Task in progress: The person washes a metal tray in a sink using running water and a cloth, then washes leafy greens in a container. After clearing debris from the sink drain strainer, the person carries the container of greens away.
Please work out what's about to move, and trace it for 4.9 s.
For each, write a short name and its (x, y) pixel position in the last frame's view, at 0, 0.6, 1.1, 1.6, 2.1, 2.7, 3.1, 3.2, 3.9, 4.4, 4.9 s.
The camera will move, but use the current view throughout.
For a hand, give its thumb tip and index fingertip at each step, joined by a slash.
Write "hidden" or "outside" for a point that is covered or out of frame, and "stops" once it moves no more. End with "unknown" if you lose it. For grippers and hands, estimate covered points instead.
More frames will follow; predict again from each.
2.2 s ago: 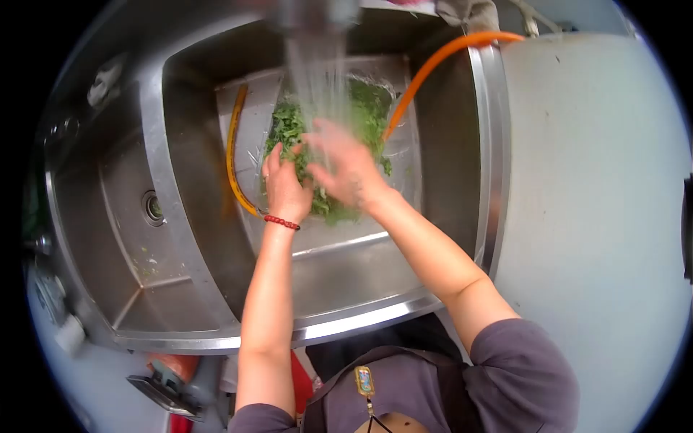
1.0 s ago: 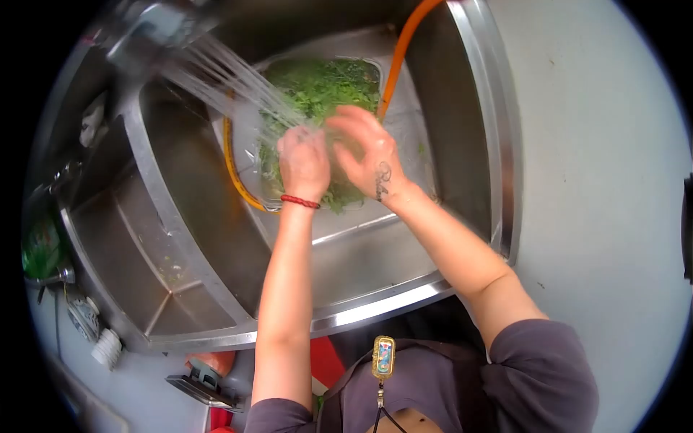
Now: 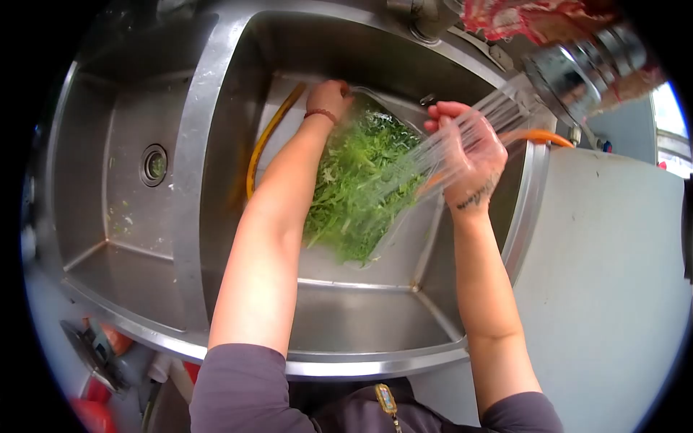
clear plastic container of leafy greens: (363, 179) (363, 179) (363, 179) (363, 179) (363, 179) (363, 179) (340, 181) (341, 178) (327, 182) (320, 185) (310, 187)
left hand: (351, 98)/(346, 89) (97, 238)/(105, 218) (128, 324)/(126, 319) (99, 312)/(106, 313) (118, 333)/(101, 318) (323, 204)/(318, 186) (285, 233)/(284, 230) (288, 229)/(286, 228) (288, 235)/(280, 213) (282, 240)/(279, 212) (282, 250)/(277, 221)
right hand: (447, 121)/(442, 111) (441, 99)/(443, 85) (354, 142)/(349, 106) (353, 253)/(349, 242) (431, 202)/(417, 182) outside (411, 92)/(414, 76) (412, 129)/(418, 122) (391, 137)/(402, 129) (380, 139)/(388, 131) (367, 137)/(372, 124)

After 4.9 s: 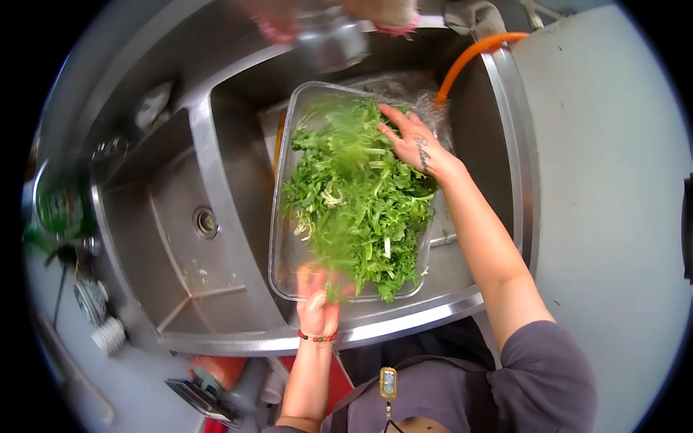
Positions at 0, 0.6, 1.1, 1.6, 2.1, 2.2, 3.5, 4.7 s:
clear plastic container of leafy greens: (354, 195) (338, 210) (316, 235) (309, 231) (308, 230) (309, 230) (332, 207) (349, 187)
metal scissors: (304, 209) (304, 209) (304, 209) (304, 209) (304, 209) (304, 209) (304, 209) outside
left hand: (327, 291)/(315, 261) (323, 293)/(316, 273) (290, 310)/(286, 290) (285, 308)/(275, 290) (291, 306)/(279, 287) (294, 304)/(281, 286) (353, 279)/(350, 255) (372, 260)/(372, 240)
right hand: (380, 129)/(382, 107) (355, 132)/(352, 123) (317, 175)/(320, 157) (321, 172)/(322, 156) (320, 175)/(321, 158) (318, 174)/(322, 158) (365, 171)/(351, 130) outside

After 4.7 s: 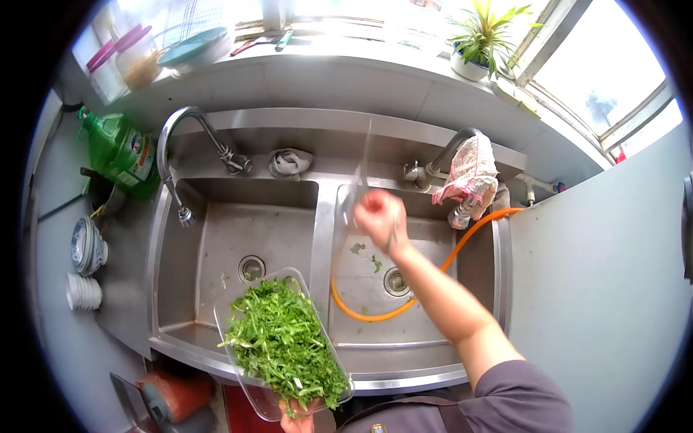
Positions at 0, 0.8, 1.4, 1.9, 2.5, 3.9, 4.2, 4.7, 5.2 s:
orange rubber hose: (412, 303) (412, 303) (412, 303) (412, 303) (416, 305) (480, 216) (466, 220) (451, 218) (451, 218)
left hand: (286, 405)/(289, 391) (281, 408)/(277, 392) (280, 413)/(280, 401) (281, 414)/(285, 405) (282, 414)/(285, 407) (283, 410)/(279, 393) stops
right hand: (359, 208)/(363, 210) (314, 198)/(317, 204) (364, 258)/(362, 251) (325, 324)/(322, 313) (412, 308)/(411, 297) (469, 123)/(468, 119) (484, 125)/(472, 119) (380, 333)/(379, 328) (420, 291)/(421, 289)

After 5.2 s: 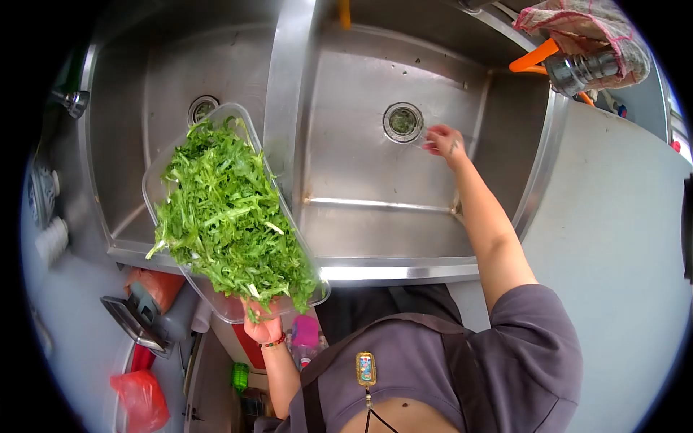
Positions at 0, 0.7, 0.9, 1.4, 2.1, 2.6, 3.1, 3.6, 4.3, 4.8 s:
clear plastic container of leafy greens: (231, 214) (228, 216) (228, 217) (230, 218) (228, 217) (229, 216) (240, 217) (237, 212) (208, 304) (235, 327)
metal drain strainer basket: (403, 121) (403, 121) (403, 121) (403, 121) (403, 121) (403, 121) (398, 119) (397, 117) (195, 254) (195, 204)
left hand: (252, 312)/(243, 288) (249, 313)/(249, 299) (249, 314)/(243, 288) (247, 312)/(249, 303) (244, 308)/(248, 303) (243, 305)/(247, 300) (246, 312)/(238, 292) (247, 310)/(232, 285) (246, 370)/(232, 356) (274, 379)/(265, 374)
right hand: (428, 135)/(428, 132) (317, 152)/(317, 139) (373, 128)/(375, 120) (431, 102)/(446, 85) (400, 135)/(407, 112) (384, 124)/(386, 116) (389, 140)/(390, 129) (404, 132)/(403, 129) (220, 263)/(209, 270) (201, 202)/(198, 202)

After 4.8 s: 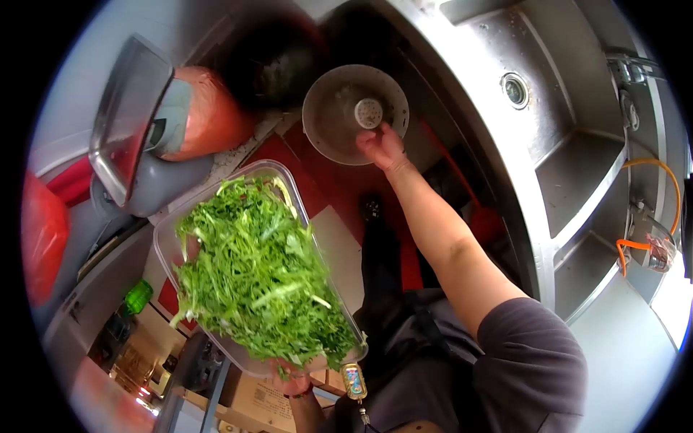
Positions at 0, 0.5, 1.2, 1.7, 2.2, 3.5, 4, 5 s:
clear plastic container of leafy greens: (258, 271) (268, 258) (314, 228) (325, 159) (266, 114) (254, 149) (254, 150) (247, 172)
metal drain strainer basket: (368, 113) (364, 144) (532, 230) (522, 248) stops
metal drain strainer basket: (514, 90) (514, 90) (514, 90) (514, 90) (514, 90) (499, 95) (576, 88) (406, 103)
left hand: (269, 365)/(271, 356) (262, 358)/(266, 351) (304, 366)/(321, 323) (288, 379)/(302, 332) (194, 303)/(217, 283) (220, 320)/(247, 274) (214, 331)/(226, 290) (221, 344)/(232, 311)
right hand: (379, 120)/(372, 115) (376, 156)/(376, 152) (534, 238)/(532, 238) (575, 236)/(573, 240) (407, 102)/(404, 99) (470, 108)/(475, 113) (550, 126)/(555, 120) (404, 139)/(399, 140)

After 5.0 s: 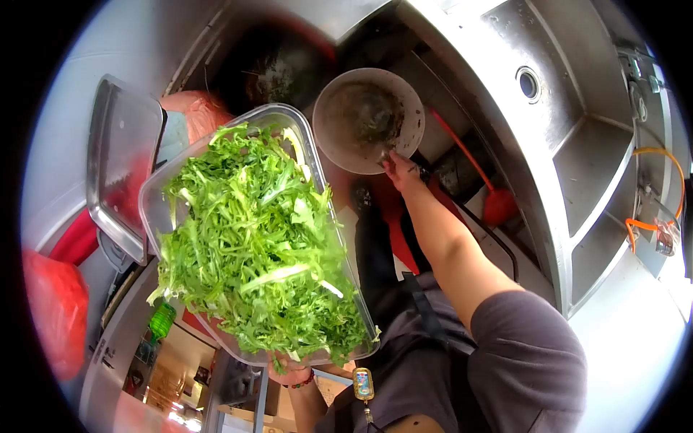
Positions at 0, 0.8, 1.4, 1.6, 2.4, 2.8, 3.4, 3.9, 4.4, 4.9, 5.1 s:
clear plastic container of leafy greens: (258, 238) (251, 220) (310, 221) (332, 262) (384, 146) (370, 124) (388, 89) (423, 96) (402, 231) (367, 197) (345, 147)
metal drain strainer basket: (375, 128) (467, 99) hidden hidden hidden hidden hidden hidden hidden hidden hidden
left hand: (270, 356)/(272, 337) (253, 346)/(256, 330) (228, 363)/(209, 314) (220, 356)/(214, 311) (273, 238)/(270, 188) (288, 222)/(286, 179) (295, 229)/(293, 171) (237, 285)/(277, 238) (100, 191)/(177, 94) (245, 274)/(233, 207) (244, 282)/(225, 221)
right hand: (390, 150)/(387, 150) (455, 109)/(455, 110) (623, 115)/(635, 111) unknown

